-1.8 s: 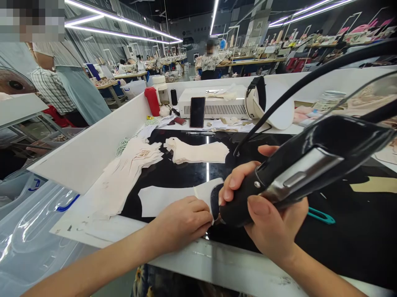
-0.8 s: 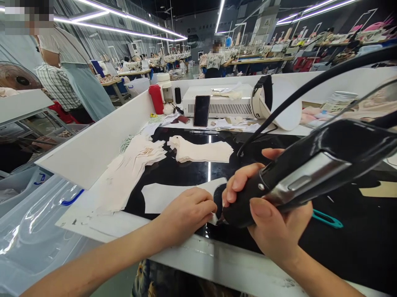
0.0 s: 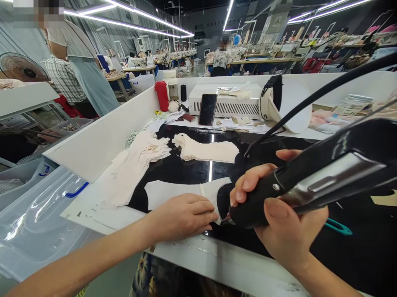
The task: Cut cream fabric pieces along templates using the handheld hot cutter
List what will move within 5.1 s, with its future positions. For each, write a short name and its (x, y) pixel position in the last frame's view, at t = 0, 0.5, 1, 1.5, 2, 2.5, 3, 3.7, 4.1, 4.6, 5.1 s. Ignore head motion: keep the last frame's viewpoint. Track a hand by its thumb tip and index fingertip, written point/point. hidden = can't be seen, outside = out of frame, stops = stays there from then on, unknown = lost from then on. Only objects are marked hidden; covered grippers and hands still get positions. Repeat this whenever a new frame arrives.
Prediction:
black handheld hot cutter: (316, 176) (318, 175) (317, 175) (317, 167) (317, 170) (313, 171) (308, 174) (318, 181) (347, 150) (326, 149) (324, 150)
white curved fabric piece: (184, 192) (184, 193) (183, 194) (182, 194) (182, 193) (183, 193) (182, 193) (183, 194) (182, 206) (179, 208) (178, 207)
left hand: (214, 226)/(218, 219) (214, 227)/(216, 217) (213, 227)/(215, 217) (214, 226)/(216, 218) (213, 225)/(214, 218) (214, 226)/(216, 218) (212, 226)/(216, 219) (205, 226)/(213, 218) (206, 243)/(208, 237) (234, 221)/(235, 212) (229, 218)/(229, 210)
right hand: (261, 194)/(281, 157) (261, 192)/(280, 156) (260, 194)/(279, 157) (262, 184)/(281, 149) (256, 184)/(276, 170) (253, 183)/(272, 171) (252, 185)/(271, 155) (255, 196)/(271, 169) (284, 159)/(306, 148) (271, 154)/(296, 145) (273, 156)/(292, 151)

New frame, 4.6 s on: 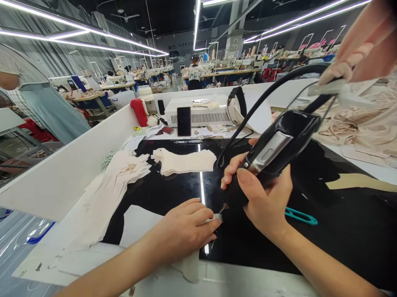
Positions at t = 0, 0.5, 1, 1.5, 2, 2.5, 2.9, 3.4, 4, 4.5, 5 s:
black handheld hot cutter: (270, 157) (269, 157) (271, 156) (269, 158) (269, 166) (279, 169) (272, 161) (253, 166) (267, 165) (267, 166) (271, 169)
left hand: (218, 234)/(220, 223) (215, 231)/(215, 222) (214, 230)/(214, 222) (213, 230)/(214, 221) (211, 230)/(213, 221) (204, 232)/(207, 229) stops
right hand: (230, 166)/(251, 153) (232, 168)/(249, 159) (234, 168)/(251, 154) (232, 168)/(249, 160) (233, 175)/(250, 167) (238, 181)/(255, 160) (234, 171)/(251, 148) (219, 174)/(235, 155) (230, 173)/(243, 152) (230, 175)/(243, 154) (231, 177)/(242, 156)

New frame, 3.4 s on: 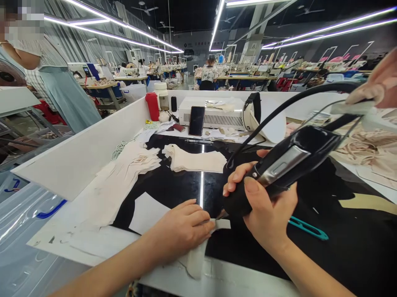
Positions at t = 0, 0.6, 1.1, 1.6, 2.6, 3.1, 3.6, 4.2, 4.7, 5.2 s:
black handheld hot cutter: (279, 171) (294, 172) (294, 173) (300, 176) (301, 181) (307, 181) (305, 184) (330, 207) (333, 214) (319, 222)
white curved fabric piece: (171, 222) (171, 221) (171, 221) (171, 222) (171, 222) (171, 222) (172, 222) (177, 218) stops
left hand: (212, 231)/(214, 228) (212, 231)/(213, 229) (210, 229)/(212, 229) (210, 230)/(212, 229) (209, 231)/(212, 230) (208, 233)/(214, 228) (202, 230)/(208, 228) (187, 228)/(200, 234) (203, 240)/(202, 233) outside/(219, 235)
right hand: (241, 174)/(258, 158) (252, 175)/(266, 157) (253, 177)/(266, 158) (256, 179)/(265, 160) (254, 183)/(267, 166) (262, 185)/(274, 167) (256, 189)/(268, 172) (264, 204)/(282, 186) (267, 211)/(285, 192) (268, 210)/(286, 193)

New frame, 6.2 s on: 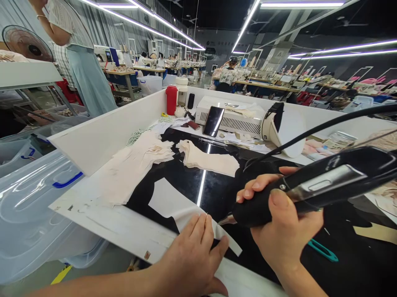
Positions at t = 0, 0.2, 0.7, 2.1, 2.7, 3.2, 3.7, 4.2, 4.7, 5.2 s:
black handheld hot cutter: (313, 187) (304, 185) (295, 179) (290, 179) (312, 187) (319, 211) (313, 208) (314, 207) (311, 207) (298, 210)
white curved fabric piece: (186, 210) (186, 210) (187, 210) (189, 209) (187, 212) (186, 211) (185, 213) (180, 219) (180, 216) (182, 213)
left hand: (232, 296)/(224, 235) (231, 296)/(224, 235) (228, 294)/(224, 237) (220, 285)/(216, 235) (189, 221)/(195, 215) (189, 226)/(193, 212) (187, 223)/(187, 217) (211, 249)/(212, 252) (207, 242)/(210, 235) (203, 240)/(207, 235)
right hand: (266, 183)/(283, 172) (257, 180)/(275, 171) (254, 175)/(270, 168) (245, 176)/(264, 168) (264, 179)/(293, 166) (271, 207)/(283, 186) (261, 208)/(275, 187) (259, 205)/(276, 187) stops

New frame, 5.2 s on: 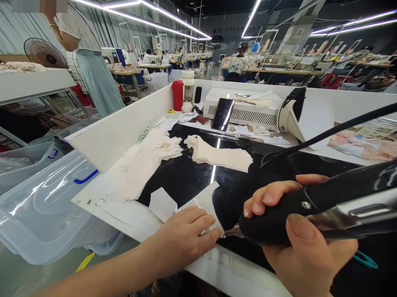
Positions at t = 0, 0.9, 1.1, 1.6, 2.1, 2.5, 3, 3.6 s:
black handheld hot cutter: (329, 209) (296, 197) (298, 196) (298, 194) (296, 186) (305, 210) (324, 205) (328, 188)
white curved fabric piece: (192, 209) (191, 210) (193, 211) (194, 211) (194, 212) (199, 227) (200, 220) (200, 219)
left hand: (214, 236)/(219, 232) (219, 246)/(220, 230) (221, 250)/(222, 231) (222, 256)/(223, 232) (226, 259)/(226, 235) (234, 278)/(228, 244) (217, 250)/(221, 236) (214, 248)/(218, 235)
right hand: (279, 203)/(298, 180) (269, 188)/(299, 170) (266, 186)/(294, 167) (267, 185)/(297, 166) (259, 180)/(289, 165) (276, 202)/(303, 180) (277, 201)/(295, 181) (261, 187)/(280, 171)

